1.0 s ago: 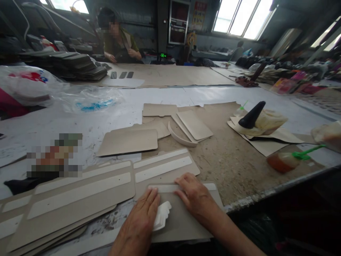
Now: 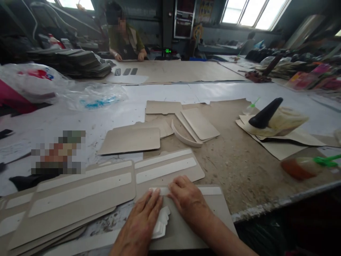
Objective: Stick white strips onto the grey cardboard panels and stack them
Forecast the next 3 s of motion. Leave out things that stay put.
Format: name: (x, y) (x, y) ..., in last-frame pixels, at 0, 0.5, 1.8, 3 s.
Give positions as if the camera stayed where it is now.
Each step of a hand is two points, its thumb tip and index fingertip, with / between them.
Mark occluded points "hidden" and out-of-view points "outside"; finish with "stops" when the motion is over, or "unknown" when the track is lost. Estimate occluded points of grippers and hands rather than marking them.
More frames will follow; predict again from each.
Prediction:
grey cardboard panel: (188, 220) (188, 220) (188, 220) (171, 217)
narrow white strip: (185, 191) (184, 192) (183, 192) (172, 193)
bunch of white strips: (161, 222) (162, 223) (162, 225) (99, 209)
left hand: (152, 214)/(163, 198) (148, 215)/(162, 198) (145, 218)/(161, 202) (105, 207)/(117, 200)
right hand: (171, 193)/(169, 192) (169, 193)/(165, 190) (189, 194)/(185, 188) (184, 196)/(183, 192)

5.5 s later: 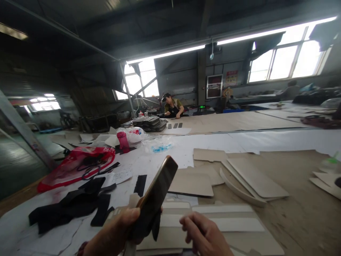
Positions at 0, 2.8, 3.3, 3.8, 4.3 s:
smartphone: (156, 197) (177, 238) (171, 240) (165, 242) (161, 239)
black fabric scrap: (155, 226) hidden hidden hidden (141, 230)
right hand: (185, 217)/(181, 228) (196, 237)/(163, 230) unknown

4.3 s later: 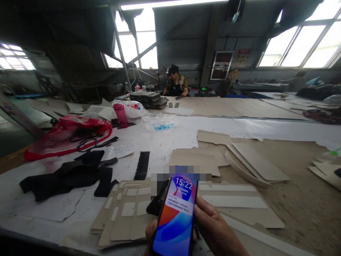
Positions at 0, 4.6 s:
smartphone: (177, 215) (156, 163)
black fabric scrap: (155, 206) (161, 175)
left hand: (167, 214)/(181, 209) (151, 212)/(160, 212)
right hand: (192, 206)/(180, 196) (160, 161)/(159, 163)

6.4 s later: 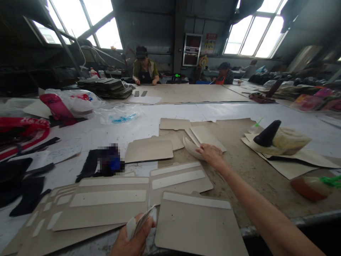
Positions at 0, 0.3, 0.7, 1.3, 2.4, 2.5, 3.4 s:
bunch of white strips: (140, 223) (136, 228) (130, 240) (154, 223) outside outside (173, 255)
wide white strip with holes: hidden (198, 145) outside (181, 225) (187, 214) (187, 214) (191, 214)
left hand: (151, 215)/(152, 227) (151, 221)/(150, 226) (148, 233)/(145, 244) (161, 224)/(163, 211) (162, 244)/(173, 230) (161, 244)/(173, 229) (165, 242)/(174, 229)
right hand: (198, 149)/(201, 152) (209, 153)/(207, 155) outside (188, 220)/(192, 230) (185, 211)/(189, 214) stops

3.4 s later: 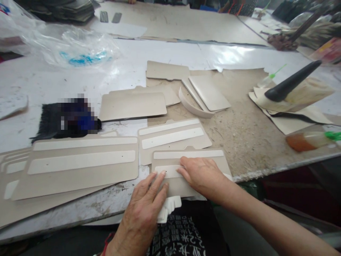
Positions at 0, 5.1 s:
bunch of white strips: (168, 208) (173, 196)
left hand: (158, 198)/(168, 186) (157, 194)/(172, 178)
right hand: (180, 168)/(183, 169) (195, 154)/(200, 133)

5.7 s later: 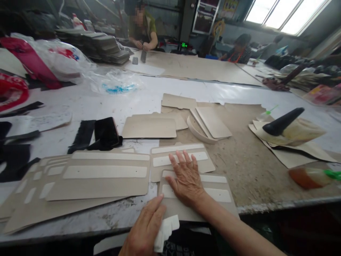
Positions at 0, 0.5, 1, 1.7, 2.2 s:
grey cardboard panel: (197, 197) (194, 199) (200, 202) (191, 203) (183, 200)
narrow white strip: (201, 178) (194, 179) (205, 184) (186, 178) (185, 181)
bunch of white strips: (166, 230) (156, 192) (143, 193) (126, 193) (108, 194)
wide white strip with holes: (197, 193) (193, 193) (197, 196) (189, 196) (180, 191)
left hand: (153, 225)/(165, 209) (159, 194)/(160, 186) (158, 190)/(154, 183) unknown
right hand: (166, 176)/(167, 156) (232, 194)/(231, 187) (245, 188)/(243, 185) (254, 173)/(248, 165) (236, 182)/(220, 169)

